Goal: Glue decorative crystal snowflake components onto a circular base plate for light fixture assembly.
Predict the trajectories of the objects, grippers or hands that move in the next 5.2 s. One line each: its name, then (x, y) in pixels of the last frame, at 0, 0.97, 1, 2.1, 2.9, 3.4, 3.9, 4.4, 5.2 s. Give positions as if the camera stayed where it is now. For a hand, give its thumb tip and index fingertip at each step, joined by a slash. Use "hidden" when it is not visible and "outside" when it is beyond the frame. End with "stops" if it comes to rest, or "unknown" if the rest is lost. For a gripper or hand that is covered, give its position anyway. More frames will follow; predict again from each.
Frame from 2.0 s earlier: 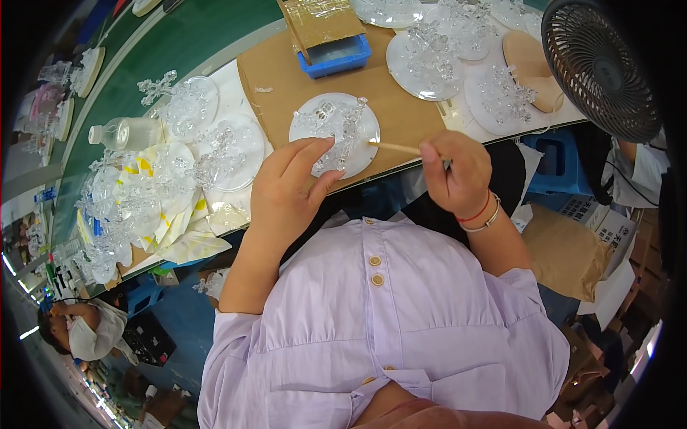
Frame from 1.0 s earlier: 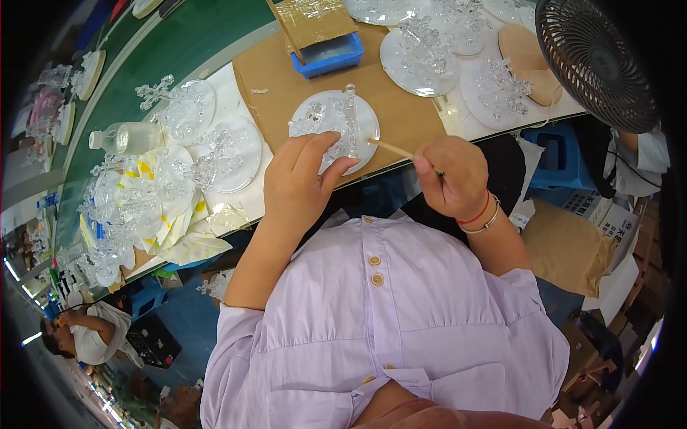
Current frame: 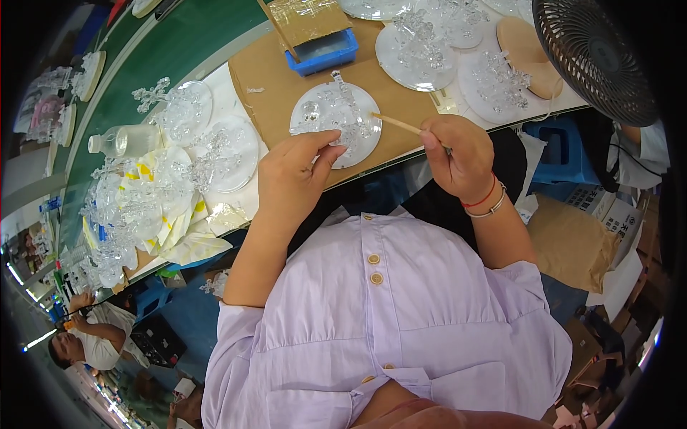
wooden glue brush: (411, 129) (383, 177) (385, 176) (412, 115) (497, 134) (448, 125) (444, 119) (417, 123) (364, 29)
crystal ornament on round base: (336, 123) (335, 124) (335, 123) (342, 120) (176, 144) outside outside stops
crystal ornament on round base: (223, 154) (223, 154) (223, 154) (223, 154) (223, 154) (223, 154) (223, 154) (224, 160) (297, 141)
left hand: (341, 148)/(334, 137) (338, 147)/(335, 133) (338, 147)/(335, 133) (329, 128)/(332, 101) (210, 114)/(214, 103) outside (166, 40)/(165, 23) (215, 177)/(217, 155) (277, 111)/(261, 103)
right hand: (425, 131)/(429, 131) (397, 183)/(407, 183) (397, 182)/(408, 182) (423, 114)/(428, 115) (567, 181)/(552, 160) (512, 204)/(515, 178) (499, 189)/(502, 172) (471, 196)/(472, 175) (382, 17)/(387, 15)

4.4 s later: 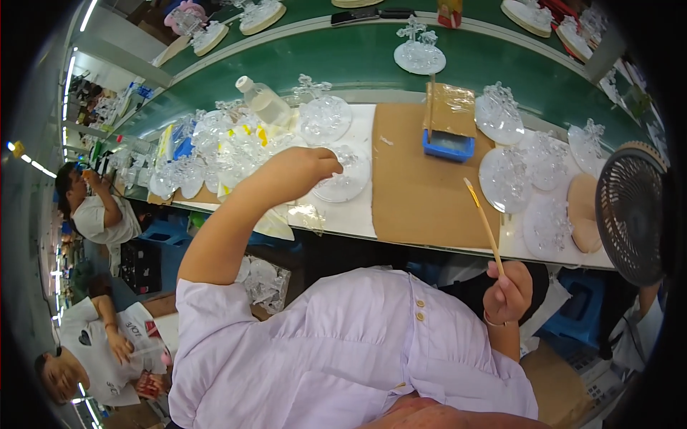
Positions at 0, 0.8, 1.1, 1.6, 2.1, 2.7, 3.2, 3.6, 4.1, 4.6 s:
wooden glue brush: (486, 227) (486, 149) (476, 134) (474, 138) (477, 143) (497, 160) (478, 241) (442, 245) (433, 228) (430, 222)
crystal ornament on round base: (339, 175) (401, 197) (400, 193) (402, 192) (403, 194) (409, 194) stops
left hand: (327, 182)/(338, 168) (402, 169)/(395, 156) (391, 177)/(390, 157) (384, 186)/(386, 166) (395, 173)/(396, 158) (401, 169)/(402, 157) (400, 167)/(411, 146) stops
right hand: (496, 291)/(503, 276) (500, 148)/(503, 147) (472, 128)/(482, 130) (477, 131)/(483, 133) (487, 141)/(491, 142) (516, 163)/(516, 164) (502, 273)/(506, 258) (451, 268)/(455, 260) (434, 254)/(441, 247) (435, 244)/(435, 236)

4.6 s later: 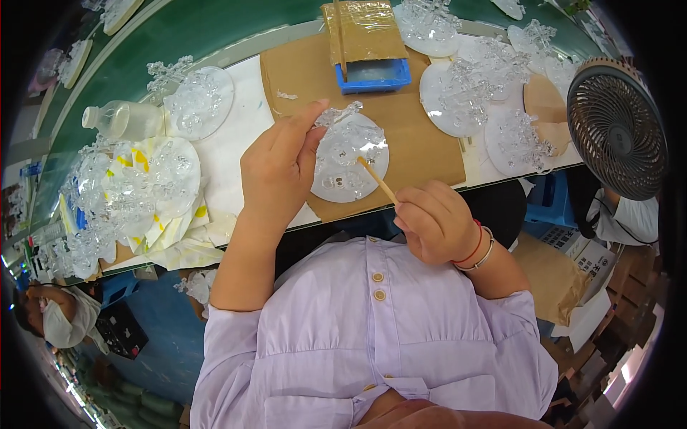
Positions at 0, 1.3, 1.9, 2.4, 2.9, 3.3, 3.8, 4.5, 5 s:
wooden glue brush: (384, 188) (397, 141) (418, 159) (423, 164) (414, 207) (421, 192) (399, 196) (432, 186) (432, 166)
crystal ornament on round base: (348, 156) (352, 154) (353, 153) (354, 154) (352, 155) (353, 155) (353, 161) (348, 173) (346, 152)
left hand: (319, 128)/(325, 103) (319, 128)/(330, 103) (313, 127)/(318, 103) (310, 127)/(314, 101) (309, 126)/(312, 102) (311, 126)/(315, 102) (309, 135)/(308, 109) (296, 159)/(291, 136) (291, 142)/(283, 122)
right hand: (400, 211)/(400, 207) (400, 148)/(407, 138) (436, 171)/(438, 165) (441, 183)/(441, 174) (436, 224)/(435, 225) (442, 209)/(445, 206) (417, 218)/(417, 216) (447, 189)/(449, 184) (432, 170)/(441, 165)

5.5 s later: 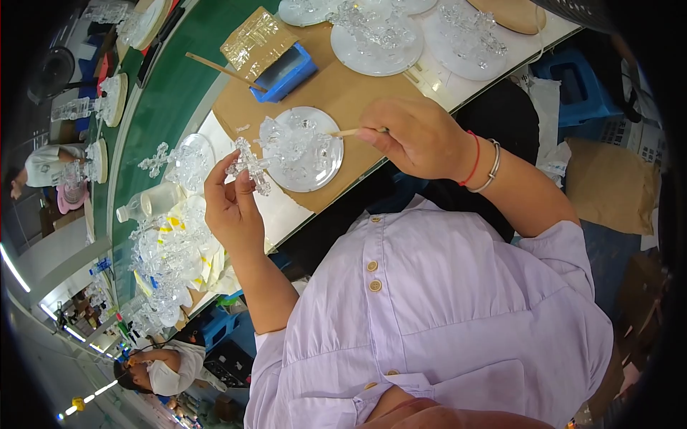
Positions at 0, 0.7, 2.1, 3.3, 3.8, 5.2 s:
wooden glue brush: (357, 132) (364, 125) (360, 181) (291, 41) (302, 43) (367, 61)
crystal ornament on round base: (299, 149) (298, 153) (293, 156) (278, 154) (282, 156) (284, 160)
left hand: (241, 169)/(230, 156) (255, 171)/(238, 160) (279, 173)/(253, 165) (266, 163)/(242, 147) (263, 139)/(247, 117) (261, 176)/(246, 154)
right hand: (362, 136)/(371, 128) (373, 118)/(375, 112) (384, 183)/(382, 180) (292, 28)/(298, 22) (304, 32)/(310, 27) (442, 72)/(430, 47)

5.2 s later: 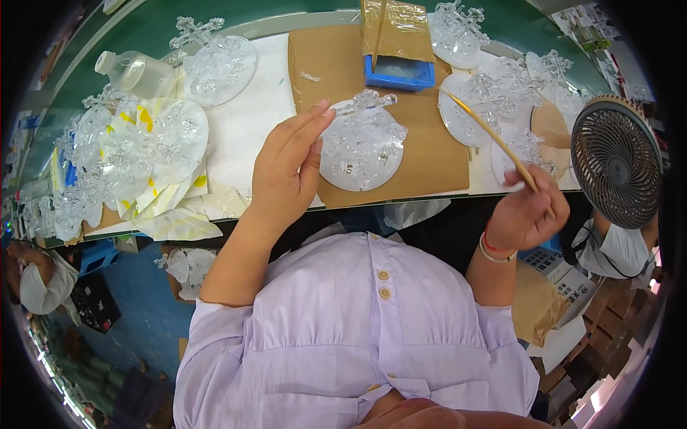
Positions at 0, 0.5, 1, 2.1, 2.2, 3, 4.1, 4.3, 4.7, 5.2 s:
wooden glue brush: (499, 145) (417, 192) (390, 172) (386, 133) (392, 131) (418, 161) (372, 180) (362, 173) (396, 135) (415, 184)
left hand: (315, 140)/(331, 111) (305, 150)/(332, 117) (316, 148)/(337, 117) (334, 119)/(336, 115) (334, 119)/(337, 114) (335, 122)/(337, 117) (332, 128)/(334, 123) (332, 127)/(333, 122) (332, 128)/(334, 123) (327, 129)/(330, 126)
right hand: (540, 198)/(540, 177) (448, 219)/(446, 198) (407, 175)/(409, 172) (381, 132)/(396, 131) (389, 126)/(403, 125) (432, 156)/(438, 159) (380, 204)/(388, 199) (357, 203)/(370, 199) (393, 138)/(411, 136) (427, 191)/(435, 190)

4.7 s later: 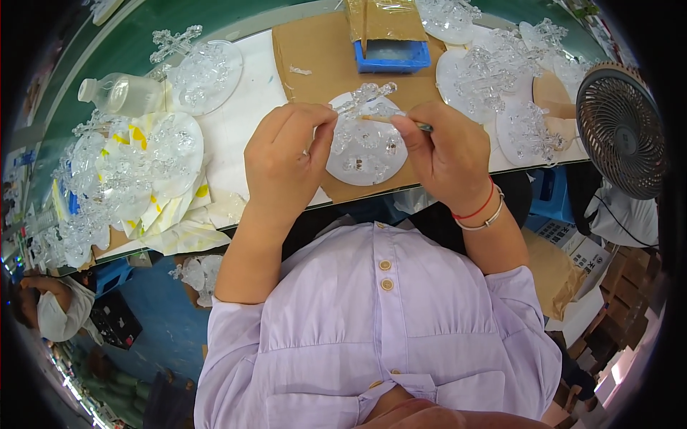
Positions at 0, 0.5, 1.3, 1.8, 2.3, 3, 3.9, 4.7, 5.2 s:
wooden glue brush: (395, 121) (420, 170) (449, 170) (507, 189) (452, 163) (447, 152) (438, 176) (422, 188) (444, 185)
crystal ornament on round base: (364, 137) (369, 138) (371, 149) (370, 129) (370, 131) (371, 130) (373, 131) (372, 134) (374, 137)
left hand: (327, 121)/(328, 116) (322, 123)/(324, 119) (327, 136)/(355, 115) (351, 158)/(343, 139) (348, 164)/(342, 139) (353, 163)/(349, 144) (357, 161)/(348, 145) (371, 166)/(365, 153) (380, 167)/(373, 156)
right hand: (392, 124)/(411, 121) (434, 176)/(442, 175) (464, 170)/(466, 170) (545, 219)/(538, 198) (461, 168)/(467, 163) (457, 156)/(461, 153) (446, 190)/(453, 182) (432, 202)/(440, 196) (454, 190)/(460, 189)

